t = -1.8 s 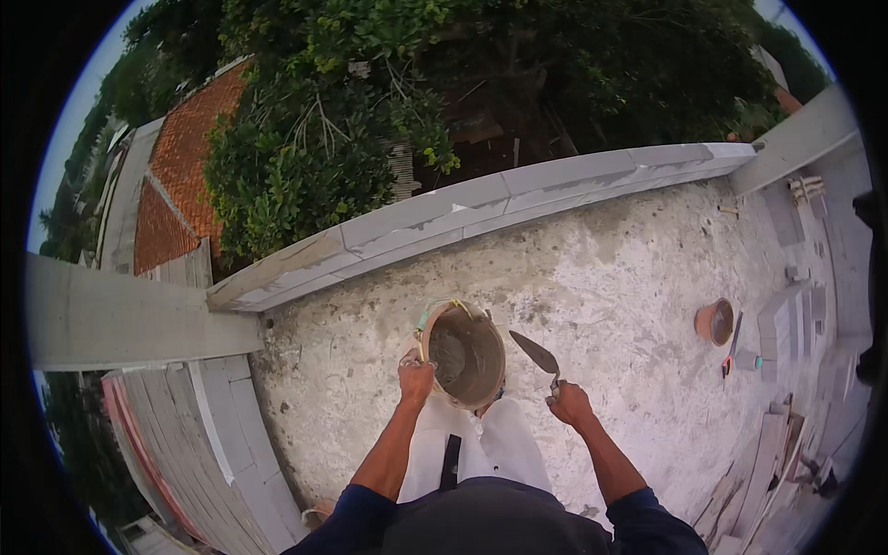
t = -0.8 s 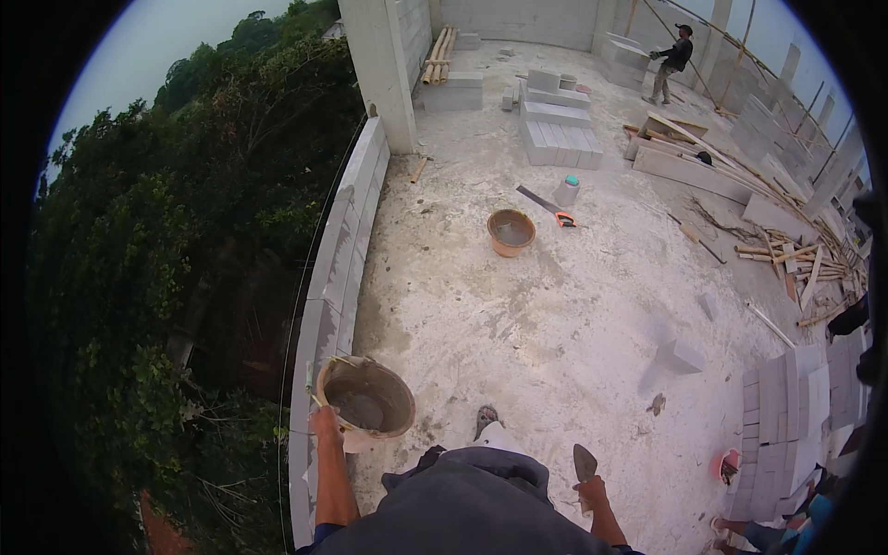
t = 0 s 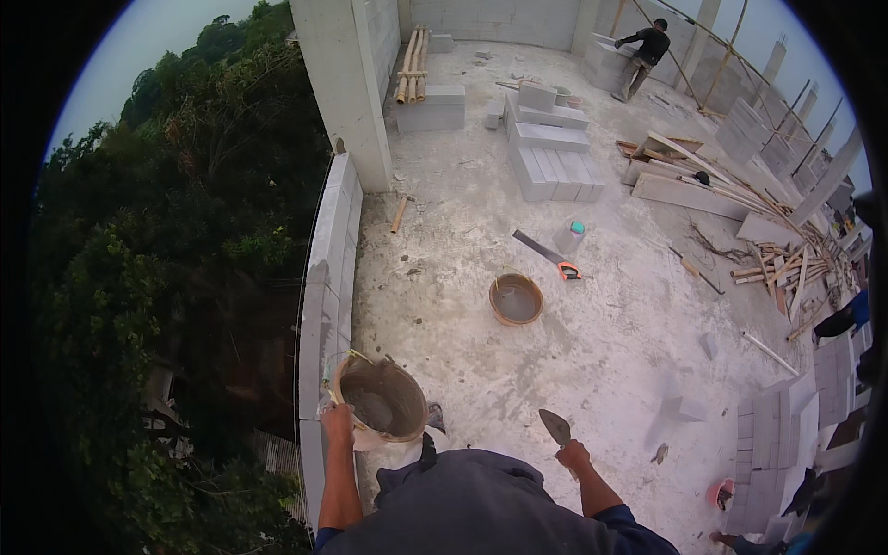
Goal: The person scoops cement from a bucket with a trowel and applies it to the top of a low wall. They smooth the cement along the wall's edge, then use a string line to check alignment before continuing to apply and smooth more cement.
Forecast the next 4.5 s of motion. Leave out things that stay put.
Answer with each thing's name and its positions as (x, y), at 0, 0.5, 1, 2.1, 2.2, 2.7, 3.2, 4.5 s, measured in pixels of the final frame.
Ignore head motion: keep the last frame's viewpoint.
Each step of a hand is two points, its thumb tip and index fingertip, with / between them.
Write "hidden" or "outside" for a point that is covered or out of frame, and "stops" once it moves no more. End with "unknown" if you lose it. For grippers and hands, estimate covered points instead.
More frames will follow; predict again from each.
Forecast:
cement bucket with yellow-green handle: (380, 400) (415, 237) (480, 149) (521, 201) (521, 209) (505, 198) stops
pointed masonry trowel: (556, 429) (560, 324) (494, 152) (515, 212) (513, 218) (505, 221) (503, 212) (502, 207)
left hand: (348, 407)/(345, 407) (384, 232)/(385, 230) (460, 132)/(459, 133) (511, 184)/(515, 187) (509, 193)/(513, 194) (492, 184)/(489, 186) (523, 126)/(516, 125) (526, 141)/(524, 150)
right hand: (562, 452)/(569, 450) (554, 353)/(562, 355) (514, 172)/(514, 169) (500, 216)/(504, 224) (498, 221)/(501, 228) (491, 212)/(488, 214) (492, 203)/(494, 206) (496, 201)/(498, 203)

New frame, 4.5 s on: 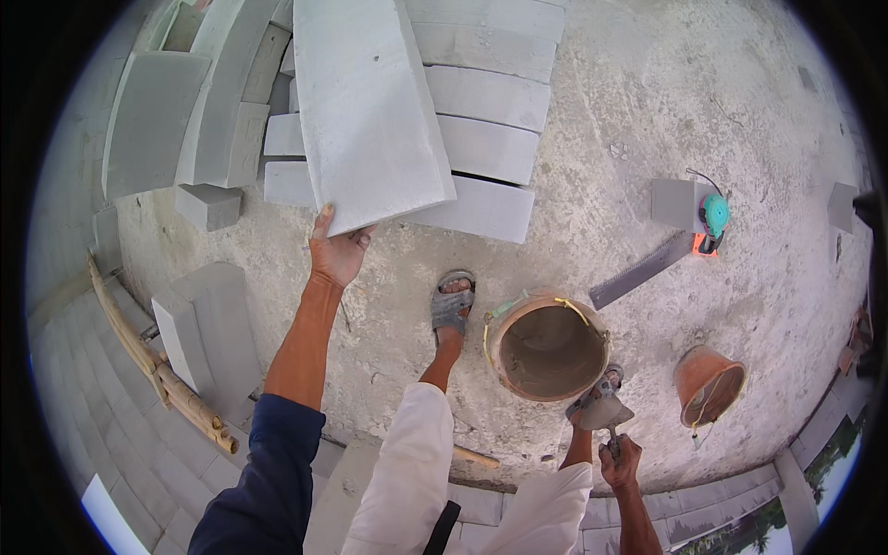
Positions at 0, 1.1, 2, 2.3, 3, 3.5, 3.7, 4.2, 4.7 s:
pointed masonry trowel: (602, 412) (816, 118) outside outside hidden hidden (644, 342) (555, 338) (523, 364)
light grey concrete block: (368, 111) hidden hidden hidden hidden outside outside (273, 1) outside
right hand: (604, 447)/(614, 449) outside/(777, 452) (352, 53)/outside unknown

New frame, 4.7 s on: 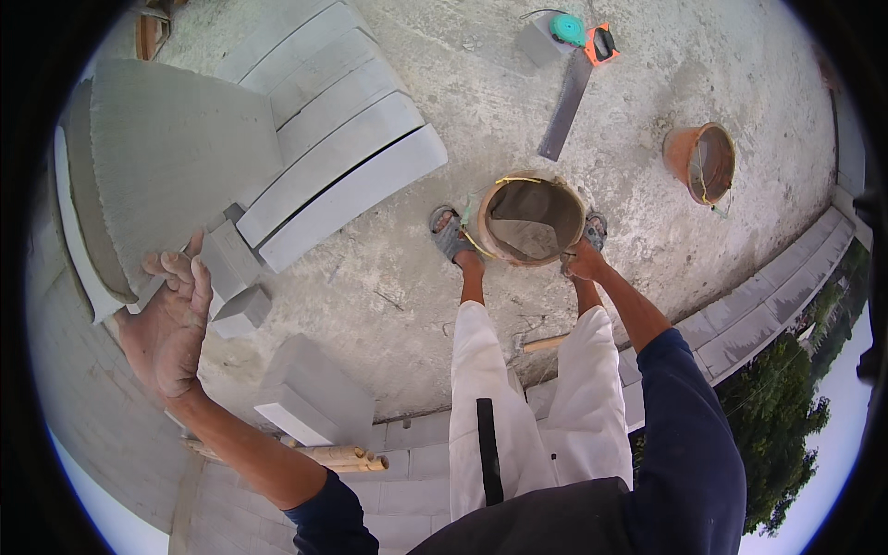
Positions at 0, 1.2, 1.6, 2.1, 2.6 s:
pointed masonry trowel: (527, 240) (199, 4) outside (559, 237) (535, 248)
light grey concrete block: (164, 173) (118, 181) (116, 170) (137, 168) (187, 149)
left hand: (117, 280)/(191, 237) (115, 283)/(173, 215) (117, 282)/(169, 211) (131, 243)/(157, 195) (155, 215)/(188, 188)
right hand: (568, 268)/(569, 250) (267, 57)/(234, 15) outside (562, 269)/(571, 259) (638, 344)/(641, 333)

